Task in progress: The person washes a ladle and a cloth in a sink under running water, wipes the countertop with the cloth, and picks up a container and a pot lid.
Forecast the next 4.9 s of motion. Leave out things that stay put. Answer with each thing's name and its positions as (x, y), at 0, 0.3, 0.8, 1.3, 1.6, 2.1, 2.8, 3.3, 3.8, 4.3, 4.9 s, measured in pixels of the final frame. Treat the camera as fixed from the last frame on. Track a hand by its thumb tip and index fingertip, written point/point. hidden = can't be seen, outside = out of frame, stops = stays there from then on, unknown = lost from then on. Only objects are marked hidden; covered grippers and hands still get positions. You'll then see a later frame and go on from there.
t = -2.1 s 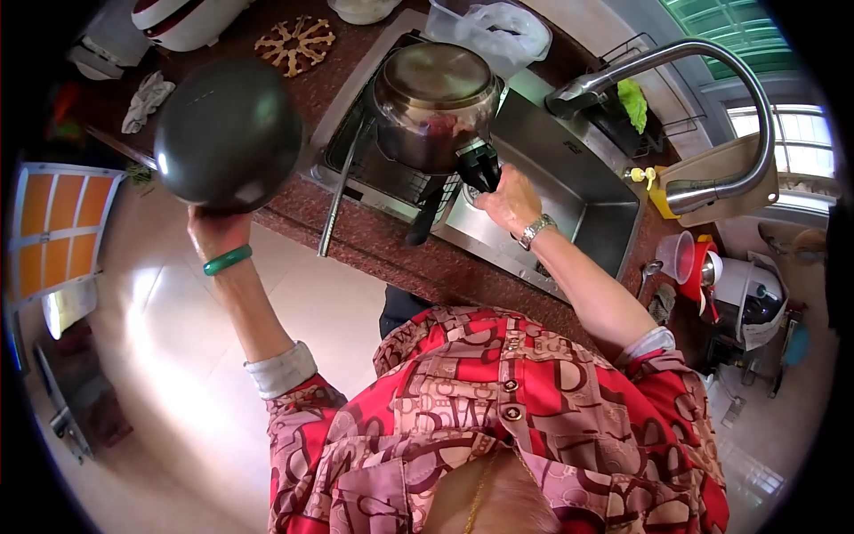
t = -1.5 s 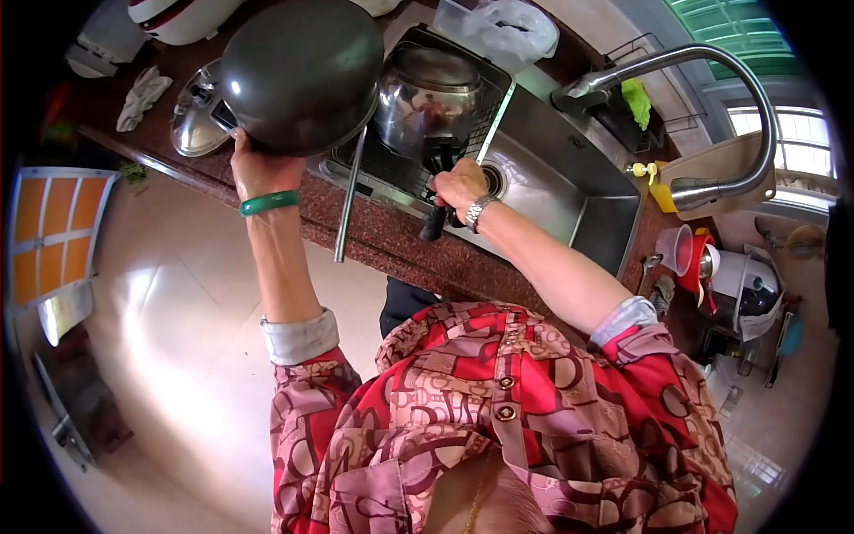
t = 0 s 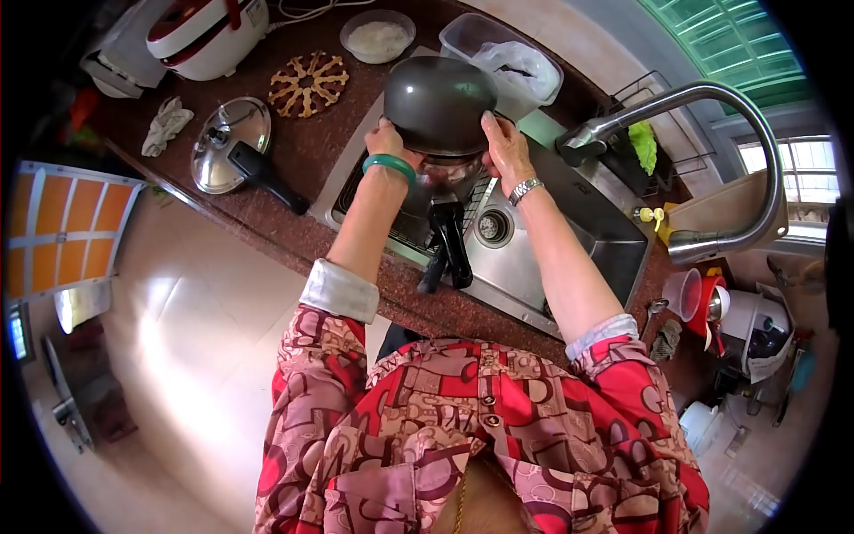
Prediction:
steel ladle: (651, 316) (651, 316) (651, 316) (651, 316) (651, 316) (641, 327) (524, 268) (533, 270) (551, 276) (550, 288) (549, 283)
steel wool scrubber: hidden hidden hidden hidden (567, 310) (567, 310) (557, 305) (575, 267) (572, 260) (570, 263) (564, 270)
left hand: (381, 123)/(398, 115) (385, 119)/(402, 122) (388, 134)/(384, 139) (417, 173)/(413, 187) (527, 238)/(519, 253) (579, 306)/(572, 308) (547, 276)/(544, 275) (551, 277)/(545, 264) (569, 283)/(567, 271) (567, 292)/(567, 284) (565, 281)/(566, 289)
right hand: (485, 114)/(480, 124) (482, 115)/(482, 126) (480, 128)/(492, 122) (593, 298)/(590, 296) (661, 340)/(665, 340) (635, 340)/(637, 343) (554, 302)/(559, 295) (569, 272)/(572, 263) (564, 257)/(564, 254) (565, 260)/(562, 251) (559, 266)/(555, 263)

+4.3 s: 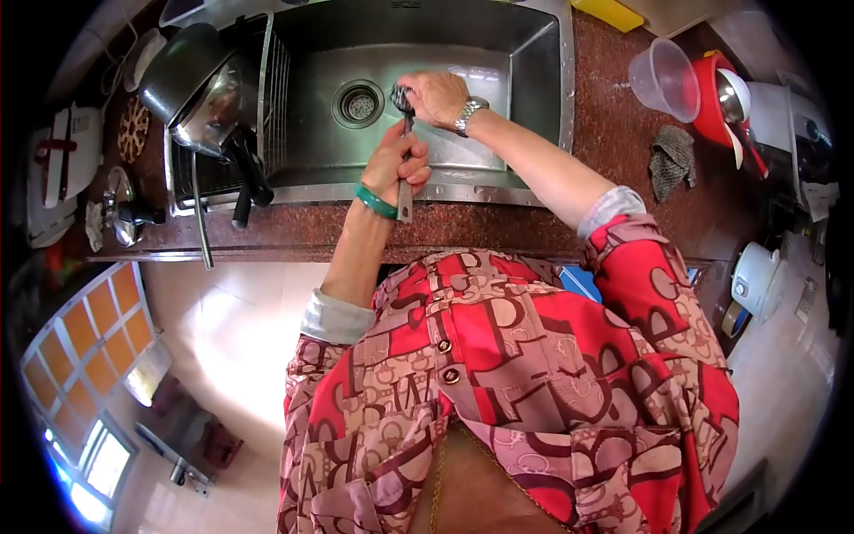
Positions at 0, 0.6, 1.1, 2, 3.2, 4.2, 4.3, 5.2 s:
steel ladle: (406, 140) (400, 135) (402, 129) (382, 120) (362, 86) (394, 105) (375, 92) (348, 78)
steel wool scrubber: (403, 97) (406, 110) (401, 85) (392, 86) (457, 48) (431, 50) (441, 54) (447, 131)
left hand: (410, 136)/(410, 126) (400, 124)/(400, 134) (402, 121)/(401, 122) (386, 140)/(379, 132) (381, 105)/(388, 97) (397, 65)/(389, 105) (371, 56)/(378, 98) (322, 64)/(341, 90)
right hand: (411, 96)/(403, 87) (413, 107)/(407, 107) (408, 88)/(399, 85) (383, 87)/(393, 74) (458, 33)/(455, 35) (421, 33)/(425, 38) (425, 51)/(430, 51) (410, 60)/(411, 57)

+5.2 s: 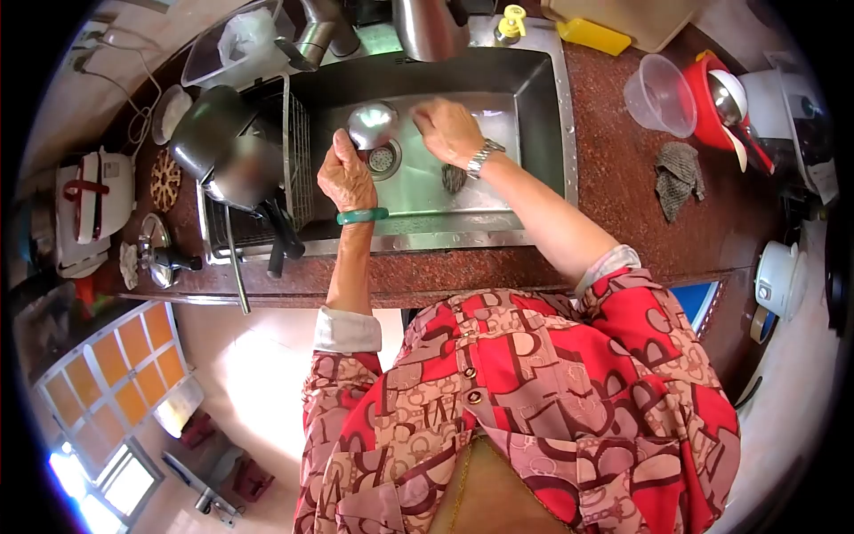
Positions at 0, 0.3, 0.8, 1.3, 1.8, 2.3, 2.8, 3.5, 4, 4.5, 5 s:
steel ladle: (363, 139) (346, 127) (437, 120) (438, 129) (434, 134) (397, 151) (407, 145) (496, 132) (539, 166) (740, 112) (729, 113)
steel faucet lever: (303, 53) (288, 46) (306, 57) stops
left hand: (337, 130)/(357, 152) (337, 130)/(349, 144) (450, 134)/(438, 137) (454, 139)/(445, 131) (431, 137)/(439, 112) (342, 149)/(355, 149) (370, 154)/(369, 151) (443, 133)/(460, 133) (446, 145)/(447, 138) (430, 148)/(433, 148) (443, 142)/(437, 139)
right hand: (417, 119)/(418, 114) (282, 56)/(280, 50) (446, 125)/(444, 120) (441, 107)/(448, 104) (472, 114)/(464, 105) (444, 161)/(455, 151) (443, 123)/(443, 123) (547, 160)/(535, 149) (561, 196)/(559, 188) (744, 135)/(746, 135) (732, 133)/(738, 124)

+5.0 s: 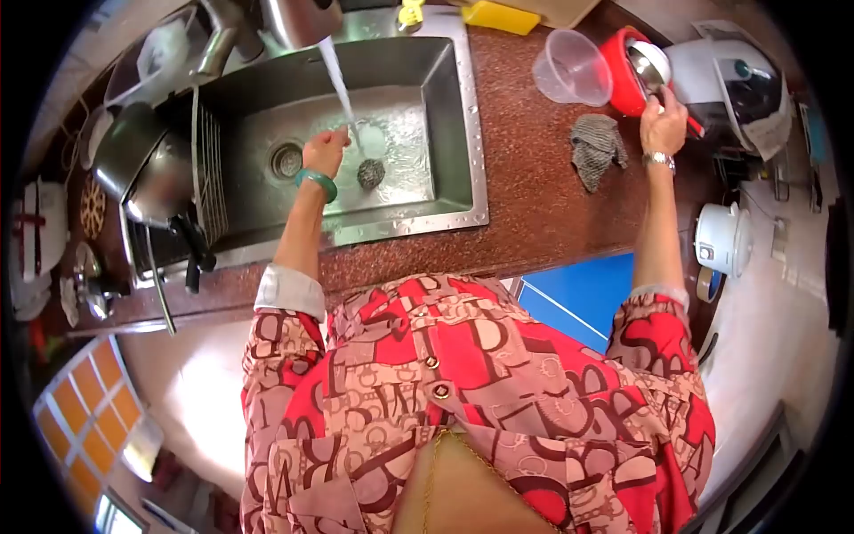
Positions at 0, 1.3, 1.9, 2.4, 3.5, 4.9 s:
steel wool scrubber: (371, 174) (361, 139) (417, 194) (414, 72) hidden hidden
grey knitted dishcloth: (596, 148) (596, 148) (596, 148) (596, 148) (597, 150) (272, 64)
left hand: (346, 136)/(342, 135) (347, 159)/(334, 153) (275, 217)/(265, 208) (278, 215)/(268, 211) (288, 208)/(278, 205) (267, 212)/(263, 215)
right hand: (655, 95)/(662, 86) (355, 136)/(356, 142) (412, 189)/(407, 181) (402, 78)/(397, 72) (593, 127)/(611, 115) (278, 64)/(263, 44)

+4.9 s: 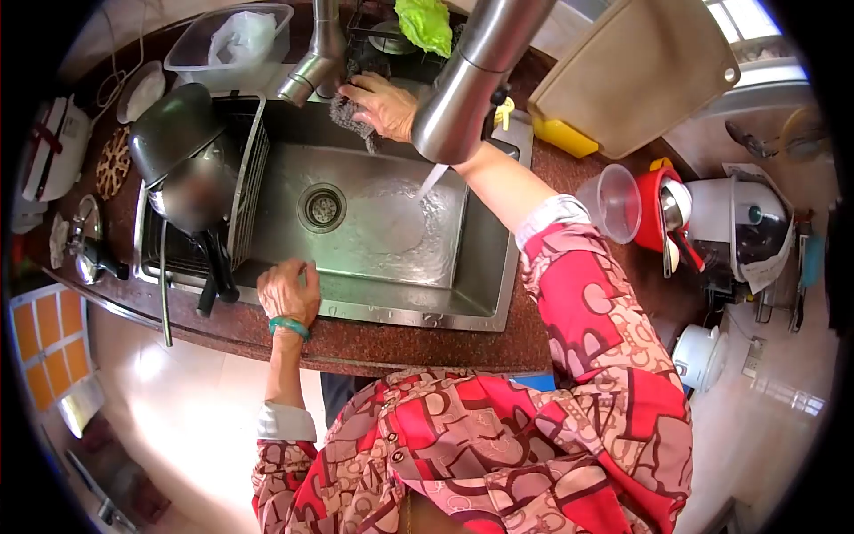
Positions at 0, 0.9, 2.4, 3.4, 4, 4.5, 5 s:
grey knitted dishcloth: (354, 115) (461, 274) (413, 223) (398, 226) (418, 232) (401, 222) (421, 227)
left hand: (308, 265)/(302, 266) (291, 258)/(296, 245) (392, 217)/(401, 212) (368, 200)/(392, 205) (402, 224)/(395, 215) (382, 218)/(387, 219) (413, 226)/(412, 230)
right hand: (359, 117)/(352, 90) (479, 257)/(473, 241) (416, 190)/(422, 195) (402, 211)/(393, 206) (433, 207)/(417, 209) (384, 230)/(384, 218) (410, 208)/(409, 215)

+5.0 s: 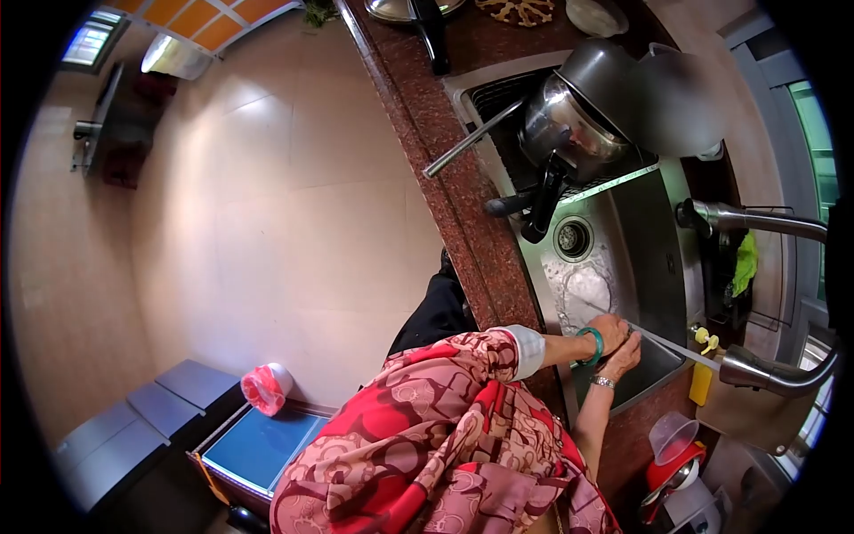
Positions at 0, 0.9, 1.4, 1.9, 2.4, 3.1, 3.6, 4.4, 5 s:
grey knitted dishcloth: (622, 342) (639, 311) (624, 206) (415, 76) (378, 71) (387, 88) (374, 75) (361, 156) (639, 337)
left hand: (627, 340)/(617, 337) (615, 310)/(622, 273) (596, 187)/(589, 194) (401, 100)/(402, 96) (389, 88)/(380, 93) (388, 104)/(382, 107) (367, 74)/(358, 66) (357, 162)/(353, 136) (617, 352)/(631, 344)
right hand: (638, 331)/(625, 328) (664, 333)/(665, 315) (670, 201)/(670, 184) (436, 48)/(437, 33) (379, 43)/(377, 25) (389, 73)/(383, 66) (377, 52)/(376, 53) (376, 115)/(372, 110) (658, 343)/(654, 333)

